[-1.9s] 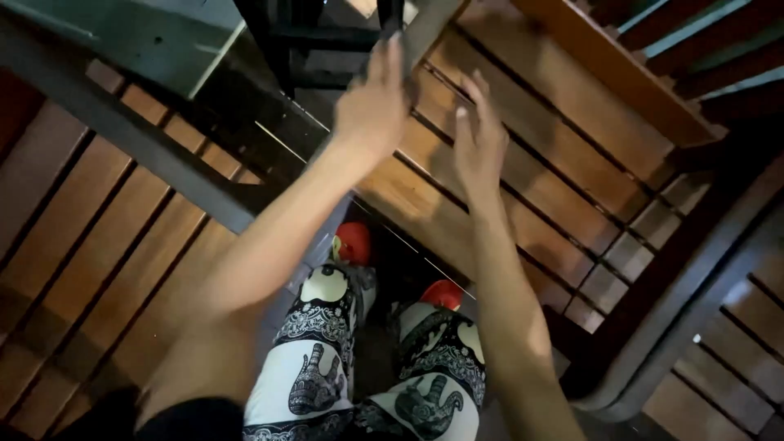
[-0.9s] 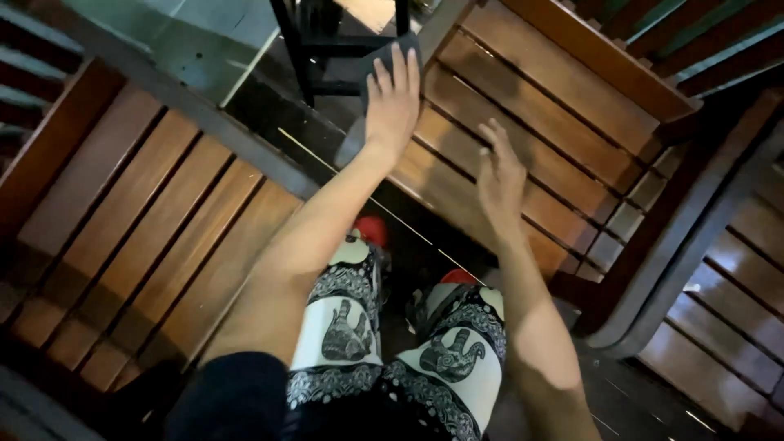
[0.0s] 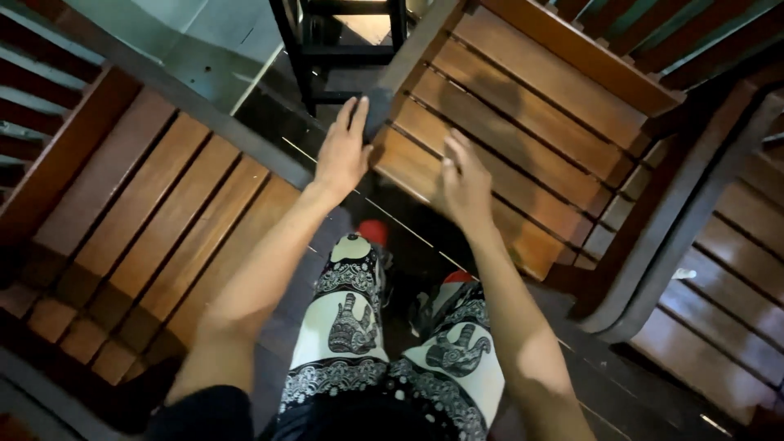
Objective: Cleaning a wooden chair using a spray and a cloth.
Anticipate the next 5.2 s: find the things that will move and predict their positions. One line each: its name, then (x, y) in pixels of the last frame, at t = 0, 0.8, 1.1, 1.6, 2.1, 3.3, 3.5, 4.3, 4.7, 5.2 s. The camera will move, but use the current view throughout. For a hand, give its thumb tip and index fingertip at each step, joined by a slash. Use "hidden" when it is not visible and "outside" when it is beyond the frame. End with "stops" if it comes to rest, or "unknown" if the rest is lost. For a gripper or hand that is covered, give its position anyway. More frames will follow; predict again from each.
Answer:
black square cloth: (371, 113) (368, 111) (370, 108) (403, 72) outside (439, 15) (400, 67) outside (373, 96) outside
left hand: (367, 150)/(363, 98) (355, 137)/(352, 111) (322, 129)/(324, 118) (314, 124)/(320, 98) (307, 129)/(312, 109) (317, 114)/(320, 97) (315, 110)/(317, 93) (322, 110)/(322, 96) (312, 102)/(313, 89) (327, 102)/(329, 92)
right hand: (449, 161)/(449, 136) (364, 122)/(364, 95) (369, 126)/(379, 97) (406, 88)/(411, 50) outside (436, 32)/(461, 14) (405, 80)/(430, 44) (444, 9)/outside (389, 118)/(375, 84) outside

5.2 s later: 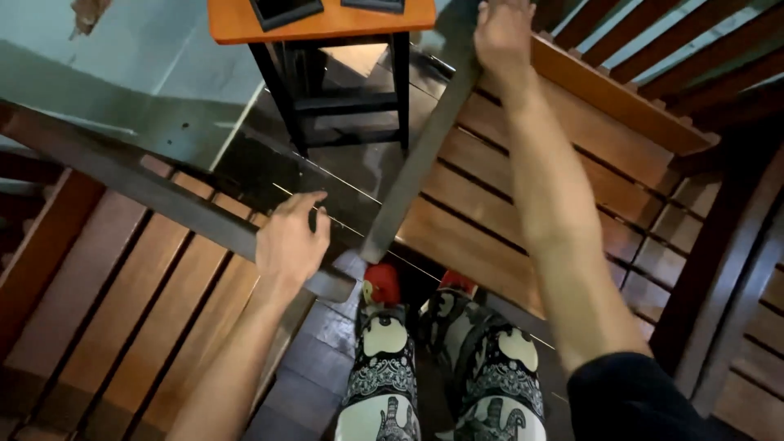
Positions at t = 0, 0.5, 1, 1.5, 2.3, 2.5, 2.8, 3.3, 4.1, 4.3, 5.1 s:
black square cloth: (466, 25) (463, 6) (460, 30) (442, 83) (465, 99) (428, 142) (439, 156) (406, 182) (508, 324) (519, 311) (545, 287)
small white spray bottle: hidden hidden hidden hidden hidden hidden hidden (768, 422) (768, 422) (768, 422) outside
left hand: (322, 212)/(322, 197) (325, 212)/(327, 196) (322, 212)/(323, 196) (320, 214)/(323, 199) (324, 221)/(327, 203) (320, 218)/(324, 200) (321, 218)/(324, 201) (314, 223)/(324, 205) (494, 319)/(489, 298) (506, 314)/(505, 288) (529, 294)/(524, 259)
right hand: (481, 15)/outside (486, 16)/outside (477, 48)/(475, 12) (457, 98)/(450, 69) (468, 109)/(470, 80) (428, 164)/(420, 134) (438, 167)/(430, 140) (398, 192)/(419, 165) (537, 340)/(530, 319) (641, 325)/(627, 315) (714, 343)/(714, 337)

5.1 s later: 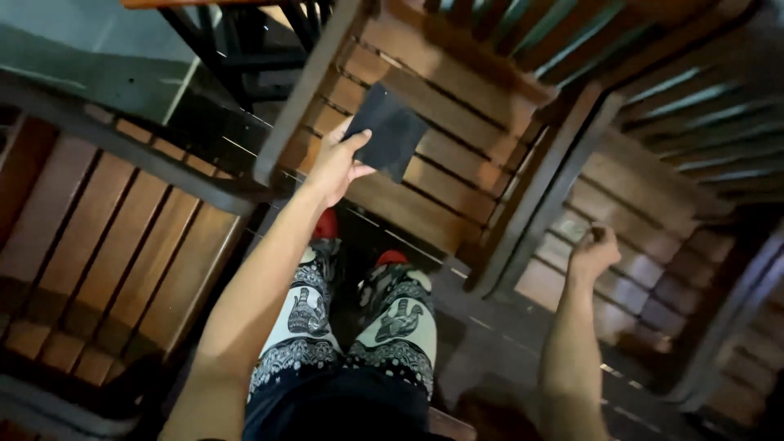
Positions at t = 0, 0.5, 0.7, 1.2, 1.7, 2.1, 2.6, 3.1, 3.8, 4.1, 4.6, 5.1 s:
black square cloth: (386, 131) (288, 75) (73, 198) (81, 284) outside outside hidden outside outside outside outside outside
small white spray bottle: (442, 134) (351, 60) (155, 162) (113, 262) outside outside outside outside outside outside outside outside
left hand: (367, 130)/(371, 112) (222, 71)/(259, 48) (108, 217)/(76, 139) (74, 307)/(78, 256) outside outside unknown
right hand: (592, 225)/(593, 220) (366, 33)/outside (160, 123)/(117, 24) (59, 286)/(26, 228) outside unknown

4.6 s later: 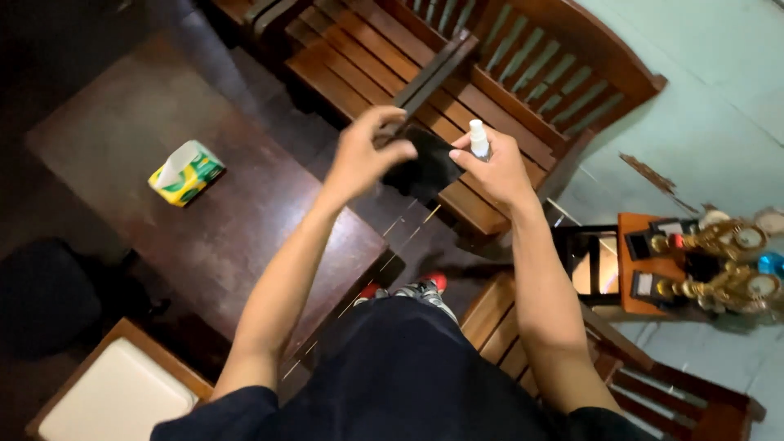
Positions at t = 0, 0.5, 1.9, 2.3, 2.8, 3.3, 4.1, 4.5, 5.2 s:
black square cloth: (424, 164) (508, 195) (563, 174) (553, 161) (562, 176) (561, 170) (548, 163) (542, 153) (338, 134)
small white spray bottle: (479, 141) (560, 189) (590, 218) (613, 221) (624, 217) (611, 219) (623, 212) (579, 213) (420, 154)
left hand: (408, 146)/(402, 124) (495, 198)/(499, 177) (553, 158)/(562, 160) (535, 128)/(556, 138) (547, 137)/(566, 155) (546, 132)/(564, 148) (531, 126)/(548, 141) (521, 117)/(543, 132) (288, 122)/(329, 116)
right hand: (453, 155)/(458, 151) (541, 198)/(548, 195) (583, 207)/(601, 197) (619, 218)/(668, 188) (629, 215)/(662, 192) (618, 222)/(641, 200) (631, 212)/(667, 191) (588, 211)/(614, 187) (399, 168)/(414, 143)

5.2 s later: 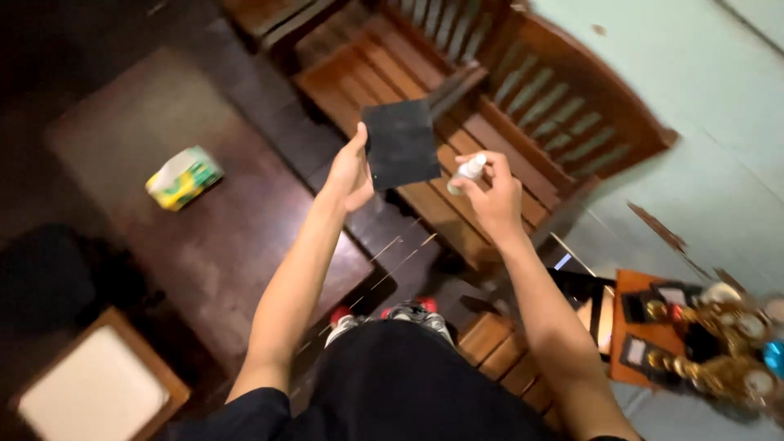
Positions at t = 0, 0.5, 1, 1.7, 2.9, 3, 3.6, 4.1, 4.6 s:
black square cloth: (399, 143) (207, 221) (224, 264) (237, 269) (569, 107) (572, 99) (523, 140) (489, 179) (489, 171)
small white spray bottle: (467, 174) (290, 179) (280, 230) (249, 169) (249, 169) (249, 169) (249, 169) hidden hidden
left hand: (359, 126)/(393, 127) (166, 226)/(196, 213) (191, 273)/(213, 264) (207, 276)/(227, 272) (558, 72)/(573, 90) (562, 64)/(578, 84) (445, 90)/(445, 72) (429, 96)/(434, 82) (425, 91)/(432, 79)
right hand: (454, 179)/(471, 158) (276, 178)/(273, 163) (272, 225)/(267, 217) (267, 230)/(259, 209) (620, 94)/(579, 91) (625, 88)/(582, 86) (532, 138)/(527, 139) (469, 180)/(486, 175) (469, 171)/(479, 164)

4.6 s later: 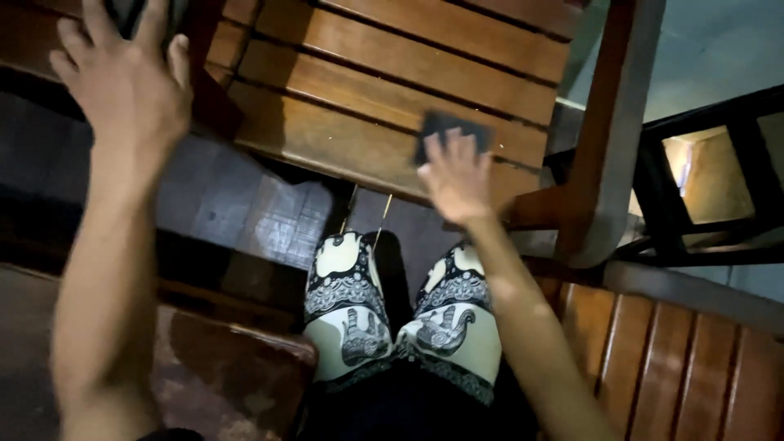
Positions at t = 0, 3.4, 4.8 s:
black square cloth: (452, 140) (432, 105) (521, 141)
left hand: (168, 54)/(154, 1) (461, 131)/(452, 89) (518, 160)/(526, 129)
right hand: (413, 165)/(421, 132) outside (614, 39)/outside

